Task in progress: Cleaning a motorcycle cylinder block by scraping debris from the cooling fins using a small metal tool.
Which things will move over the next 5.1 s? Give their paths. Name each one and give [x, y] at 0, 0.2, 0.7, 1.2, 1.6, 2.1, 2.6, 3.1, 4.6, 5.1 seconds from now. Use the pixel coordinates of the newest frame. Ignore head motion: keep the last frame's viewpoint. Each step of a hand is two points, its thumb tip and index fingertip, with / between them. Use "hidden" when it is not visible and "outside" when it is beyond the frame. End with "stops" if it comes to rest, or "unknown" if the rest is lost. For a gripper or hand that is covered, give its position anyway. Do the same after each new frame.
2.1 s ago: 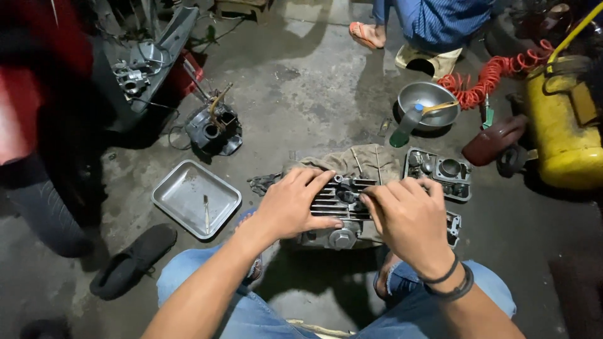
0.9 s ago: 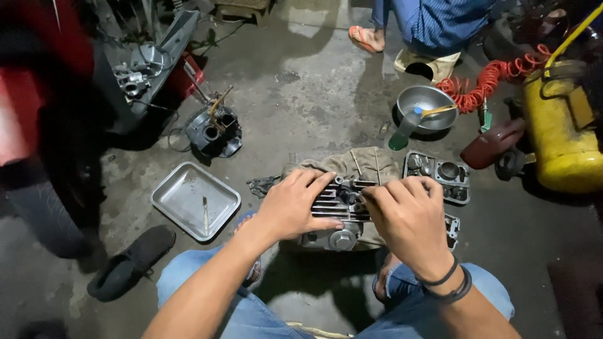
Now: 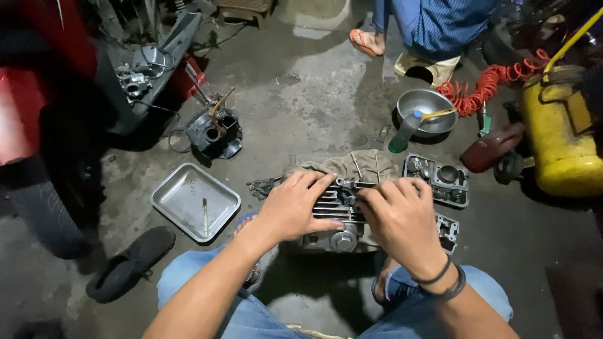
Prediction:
right hand: [361, 198]/[361, 193] [362, 195]/[363, 190] [363, 194]/[370, 202] [367, 198]/[372, 206] [365, 198]/[371, 207] [364, 200]/[372, 207] [371, 204]/[371, 202] [356, 192]/[372, 199] [358, 199]/[371, 195] [368, 196]/[374, 204]

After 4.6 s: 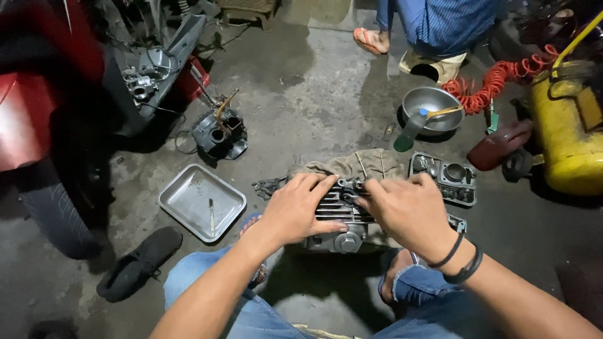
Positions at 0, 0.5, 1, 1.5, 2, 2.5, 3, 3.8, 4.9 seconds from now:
small metal scraper tool: [353, 198] [354, 201] [359, 195] [359, 200] [365, 191] [354, 198] [352, 200] [349, 198] [348, 205]
right hand: [362, 199]/[375, 195] [371, 195]/[377, 204] [371, 195]/[374, 188] [373, 197]/[379, 200] [369, 193]/[390, 210] [368, 210]/[361, 203] [362, 208]/[376, 214] [361, 198]/[364, 200] [366, 209]/[358, 210]

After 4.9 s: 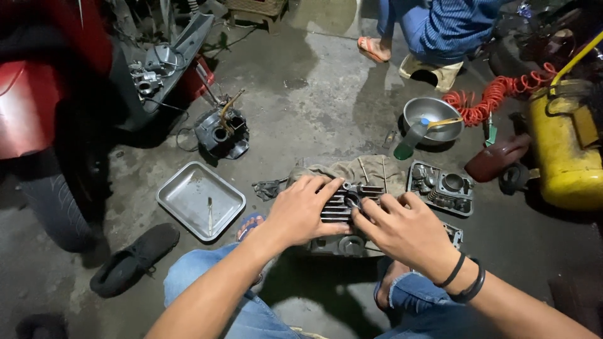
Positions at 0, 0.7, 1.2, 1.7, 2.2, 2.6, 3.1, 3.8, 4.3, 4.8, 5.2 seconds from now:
small metal scraper tool: [354, 206] [359, 194] [356, 197] [357, 198] [355, 192] [353, 195] [355, 199] [351, 197] [353, 193] [353, 202] [352, 195]
right hand: [371, 211]/[363, 212] [379, 192]/[374, 193] [366, 199]/[384, 204] [378, 203]/[369, 198] [361, 193]/[378, 200] [370, 202]/[361, 196] [366, 192]/[373, 198] [365, 196]/[369, 201] [363, 194]/[377, 202] [363, 204]/[367, 205] [361, 195]/[379, 198]

